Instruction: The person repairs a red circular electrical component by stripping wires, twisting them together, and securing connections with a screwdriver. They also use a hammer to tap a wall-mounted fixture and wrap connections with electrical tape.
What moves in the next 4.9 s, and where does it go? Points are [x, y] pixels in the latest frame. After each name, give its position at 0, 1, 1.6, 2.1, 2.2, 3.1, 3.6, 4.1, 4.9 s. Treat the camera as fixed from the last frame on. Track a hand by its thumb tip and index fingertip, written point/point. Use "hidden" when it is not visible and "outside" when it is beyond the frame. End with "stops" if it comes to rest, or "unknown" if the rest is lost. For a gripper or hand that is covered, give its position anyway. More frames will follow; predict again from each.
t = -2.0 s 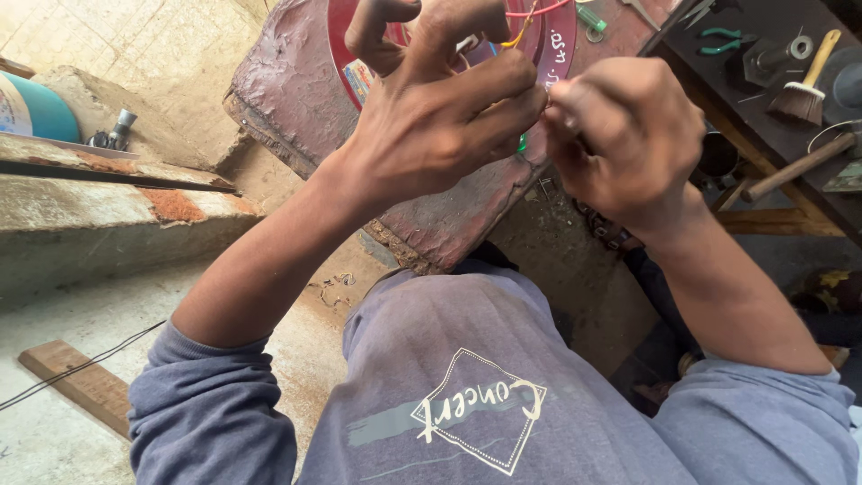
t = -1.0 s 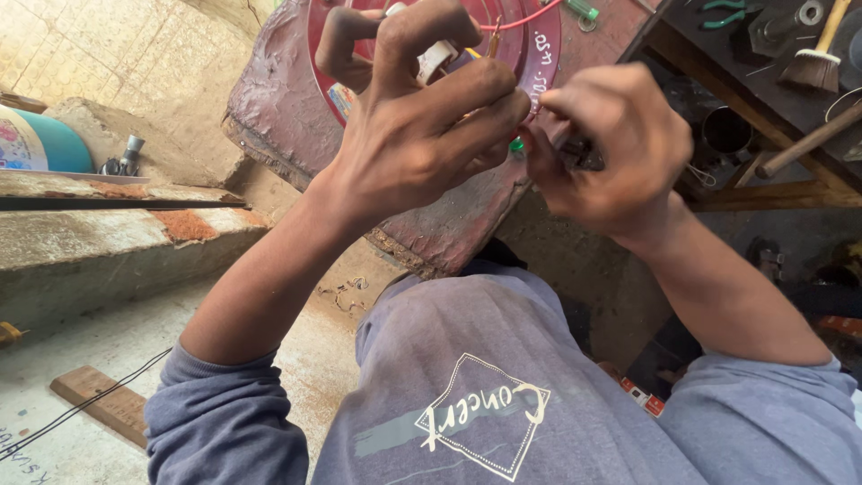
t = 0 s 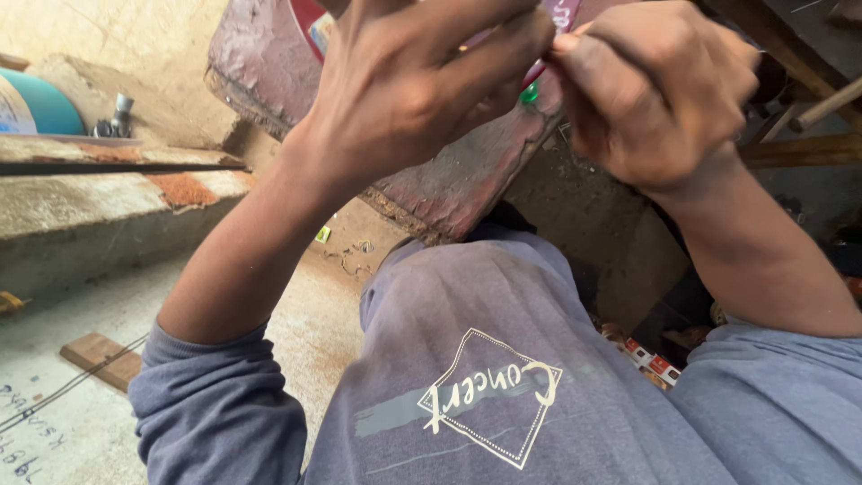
red circular fan motor with wires: [438, 11] [311, 62] [286, 119] [304, 100] [303, 96] [352, 78] [336, 66] [329, 84] [355, 82]
small green-handled screwdriver: outside outside [472, 16] [329, 248] [86, 383] hidden hidden outside [121, 258]
left hand: [484, 86]/[523, 35] [183, 23]/[297, 70] [73, 193]/[125, 172] [271, 147]/[218, 113] [293, 149]/[232, 112] [291, 91]/[274, 56] [344, 133]/[319, 106] [330, 130]/[295, 113] [318, 79]/[298, 101]
right hand: [570, 62]/[588, 34] outside outside [590, 144]/[577, 129] [528, 137]/[529, 116] [390, 135]/[406, 107] [374, 84]/[389, 60] [357, 92]/[349, 75] [471, 14]/outside

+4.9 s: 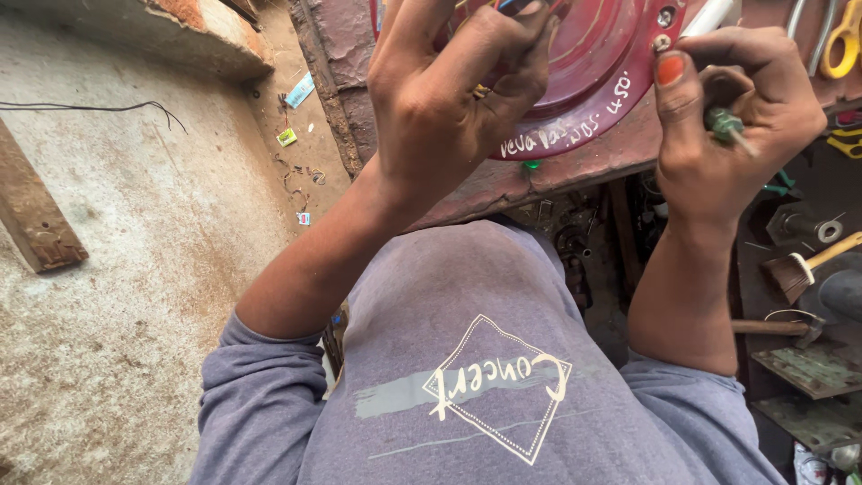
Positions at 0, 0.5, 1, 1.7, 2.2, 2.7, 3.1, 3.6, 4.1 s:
red circular fan motor with wires: [545, 47] [578, 43] [590, 44] [587, 34] [581, 38] [571, 33] [559, 33] [561, 37] [548, 28]
left hand: [549, 23]/[526, 30] [565, 26]/[549, 20] [577, 10]/[560, 15] [575, 21]/[566, 7] [581, 28]/[577, 10] [572, 33]/[575, 10] [576, 33]/[571, 7] [576, 34]/outside [577, 31]/outside
right hand: [668, 65]/[691, 53] [685, 120]/[734, 83] [644, 98]/[676, 60] [656, 86]/[681, 54] [634, 83]/[673, 59] [646, 83]/[677, 57] [631, 90]/[663, 63] [620, 97]/[647, 48] [649, 50]/outside

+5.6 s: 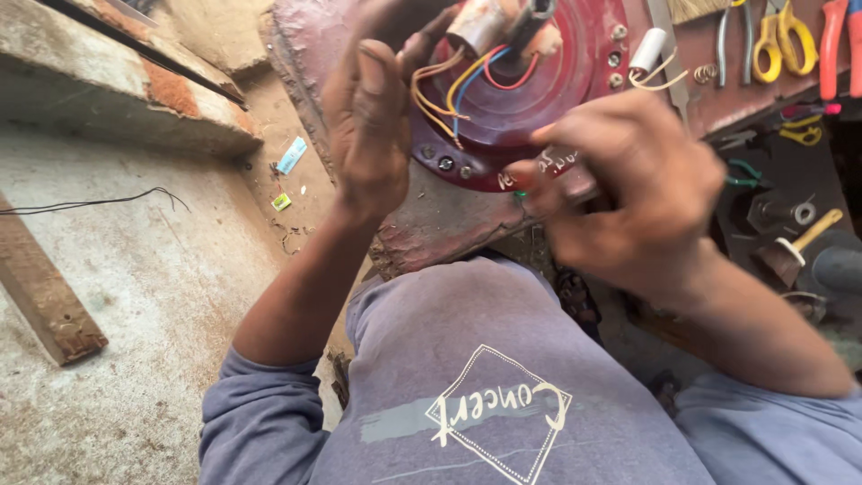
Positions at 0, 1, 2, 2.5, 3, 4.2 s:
red circular fan motor with wires: [509, 74] [509, 65] [545, 79] [590, 49] [537, 88] [468, 89]
small green-handled screwdriver: hidden [552, 195] [674, 112] [723, 78] hidden hidden
yellow-handled scissors: [781, 30] [781, 30] [768, 68] [766, 72] [837, 133] [518, 171]
left hand: [368, 60]/[421, 14] [499, 120]/[511, 103] [500, 110]/[546, 83] [540, 121]/[564, 101] [531, 140]/[532, 120] [477, 112]/[499, 94]
right hand: [530, 152]/[548, 128] [528, 134]/[534, 113] [629, 96]/[638, 72] [797, 83]/[822, 86] [840, 109]/[834, 106] [457, 240]/[543, 165]

